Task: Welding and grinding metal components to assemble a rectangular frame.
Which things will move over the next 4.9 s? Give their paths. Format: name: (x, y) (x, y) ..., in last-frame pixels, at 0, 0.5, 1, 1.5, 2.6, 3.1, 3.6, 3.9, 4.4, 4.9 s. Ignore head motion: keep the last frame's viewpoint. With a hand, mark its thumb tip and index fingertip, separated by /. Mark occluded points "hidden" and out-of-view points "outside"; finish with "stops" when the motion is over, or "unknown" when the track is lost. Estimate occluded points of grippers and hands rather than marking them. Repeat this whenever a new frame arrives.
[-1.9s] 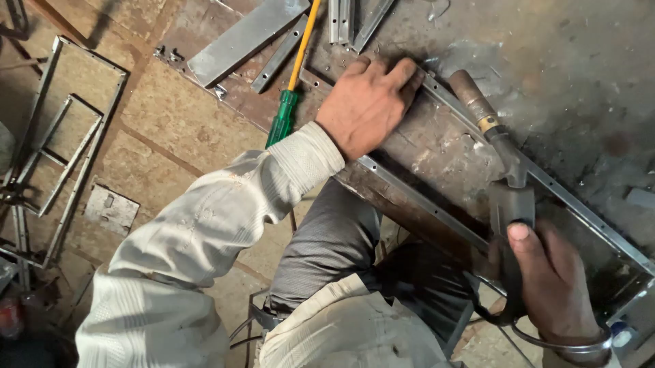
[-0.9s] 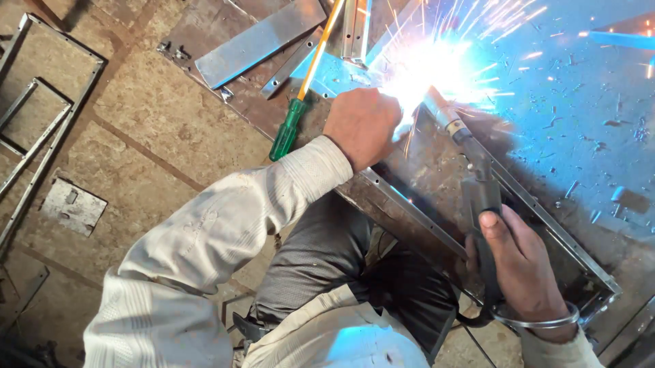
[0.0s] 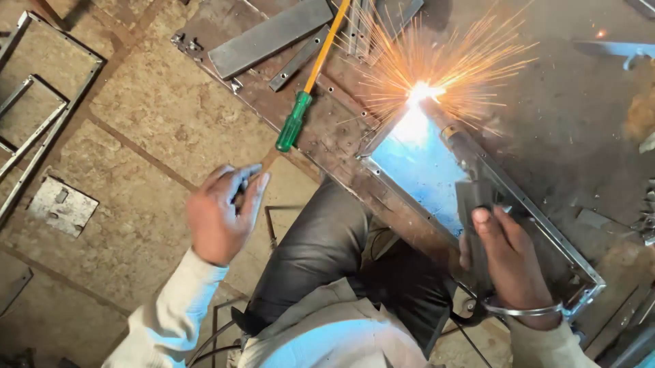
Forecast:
MIG welding torch: (474, 194) (464, 211) (453, 261) (413, 287) (484, 318) outside outside outside outside outside
left hand: (264, 177)/(258, 170) (193, 276)/(188, 280) (205, 260)/(202, 260) (189, 286)/(184, 289) (190, 262)/(184, 264) (176, 230)/(160, 230) (156, 218)/(137, 221) (152, 216)/(131, 219) (145, 213)/(121, 216) (156, 214)/(136, 214)
right hand: (479, 209)/(467, 225) (460, 230)/(459, 241) (463, 282)/(450, 294) (421, 310)/(411, 306) (496, 346)/(473, 360) outside outside outside outside outside

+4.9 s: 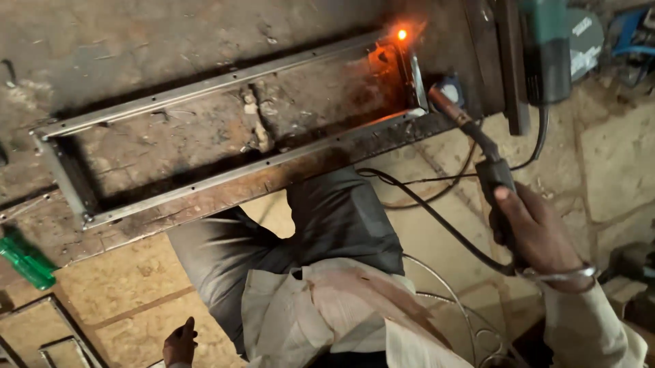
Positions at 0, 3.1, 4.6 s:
MIG welding torch: (494, 175) (395, 149) hidden
left hand: (193, 315)/(193, 325) outside (1, 141)/outside
right hand: (502, 189)/(493, 204) (396, 162)/(413, 156) (367, 203)/(363, 164)

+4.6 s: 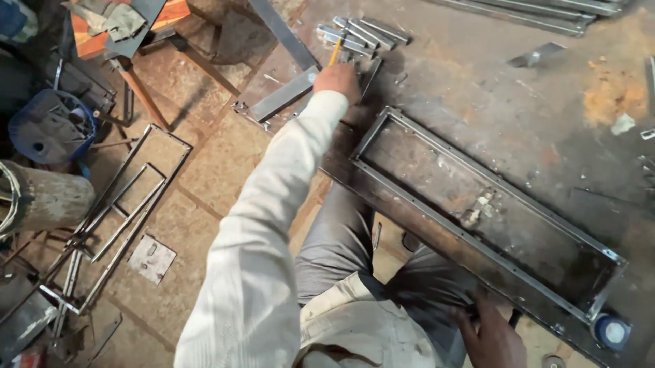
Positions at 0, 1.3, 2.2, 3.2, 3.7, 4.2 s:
short square steel tube: hidden (484, 221) (483, 208) (461, 181) (472, 164) (479, 170)
left hand: (349, 83)/(345, 79) (450, 245)/(443, 220) (443, 235)/(441, 224) (469, 189)/(457, 183) (478, 171)/(463, 158) (482, 177)/(467, 170)
right hand: (454, 311)/(472, 290) (481, 221)/(485, 218) (484, 209)/(489, 208) outside unknown

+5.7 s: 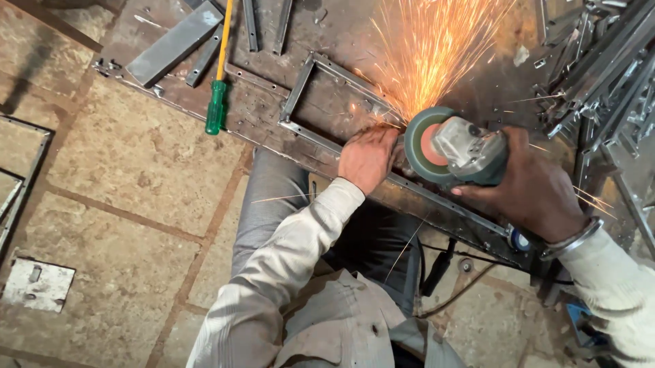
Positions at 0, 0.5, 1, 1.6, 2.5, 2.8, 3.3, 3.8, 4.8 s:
short square steel tube: (397, 131) (401, 142) (393, 154) (391, 154) (393, 155) (390, 159) (390, 159) (389, 161) (395, 149)
teal angle grinder: (476, 153) (484, 127) (452, 134) (452, 135) (464, 146) (457, 151) (457, 151) (447, 138) (476, 145)
left hand: (398, 147)/(394, 132) (400, 150)/(392, 139) (399, 155)/(392, 146) (399, 155)/(391, 147) (398, 156)/(389, 148) (397, 157)/(393, 143) (396, 160)/(391, 146) (395, 161)/(389, 154) (394, 155)/(385, 149)
right hand: (455, 193)/(506, 131) (460, 163)/(522, 125) (434, 174)/(492, 128) (432, 176)/(493, 128) (443, 185)/(504, 143) (435, 192)/(494, 145) (436, 192)/(495, 141) (428, 180)/(489, 131) (453, 183)/(513, 143)

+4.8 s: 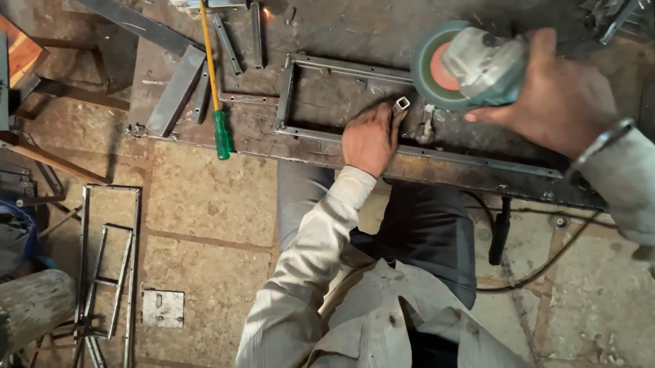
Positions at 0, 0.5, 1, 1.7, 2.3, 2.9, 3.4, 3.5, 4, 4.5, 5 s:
short square steel tube: (399, 108) (395, 114) (399, 106) (420, 87) (419, 92) (420, 101) (364, 108) (360, 109) (392, 124) (452, 139) (459, 122)
teal angle grinder: (487, 67) (476, 86) (471, 60) (604, 105) outside outside outside outside outside outside outside
left hand: (401, 114)/(389, 112) (400, 116)/(388, 108) (399, 116)/(389, 107) (403, 96)/(401, 82) (408, 98)/(400, 99) (413, 96)/(412, 111) (359, 99)/(367, 113) (351, 103)/(360, 121) (381, 117)/(394, 136) (447, 139)/(454, 132) (451, 143)/(447, 125)
right hand: (474, 122)/(536, 46) (457, 142)/(510, 58) (450, 112)/(517, 36) (483, 147)/(560, 95) (479, 163)/(554, 110) (480, 163)/(551, 112) (508, 185)/(575, 154) (530, 197)/(600, 172) (654, 170)/outside outside (463, 134)/(455, 131)

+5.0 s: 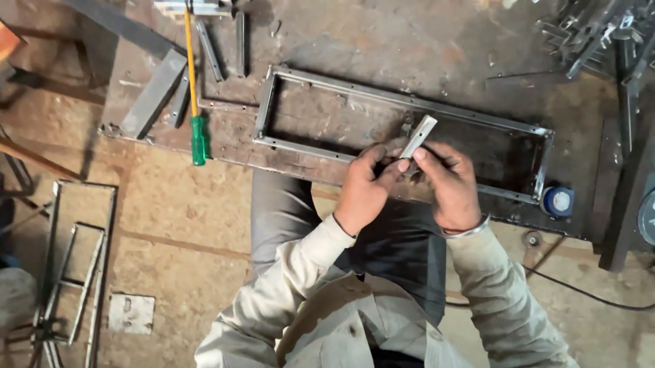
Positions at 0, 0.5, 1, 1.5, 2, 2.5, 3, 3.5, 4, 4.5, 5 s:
short square steel tube: (414, 141) (415, 153) (417, 138) (429, 126) (430, 121) (426, 121) (420, 125) (456, 134) (437, 126) (435, 121) (432, 122)
metal-handled hammer: hidden hidden hidden hidden hidden hidden hidden outside outside (470, 172) (464, 169)
left hand: (404, 163)/(402, 144) (402, 172)/(397, 136) (373, 163)/(374, 150) (431, 153)/(401, 146) (433, 147)/(400, 141) (429, 148)/(396, 143) (425, 149)/(399, 137) (460, 167)/(424, 155) (442, 155)/(410, 152) (434, 155)/(408, 147) (431, 154)/(408, 140)
right hand: (419, 154)/(411, 150) (419, 158)/(415, 156) (416, 138)/(421, 137) (428, 126)/(431, 126) (430, 128)/(429, 127) (425, 129)/(425, 130) (420, 128)/(424, 133) outside (635, 227)/(650, 230) (466, 215)/(483, 208) (463, 216)/(481, 213)

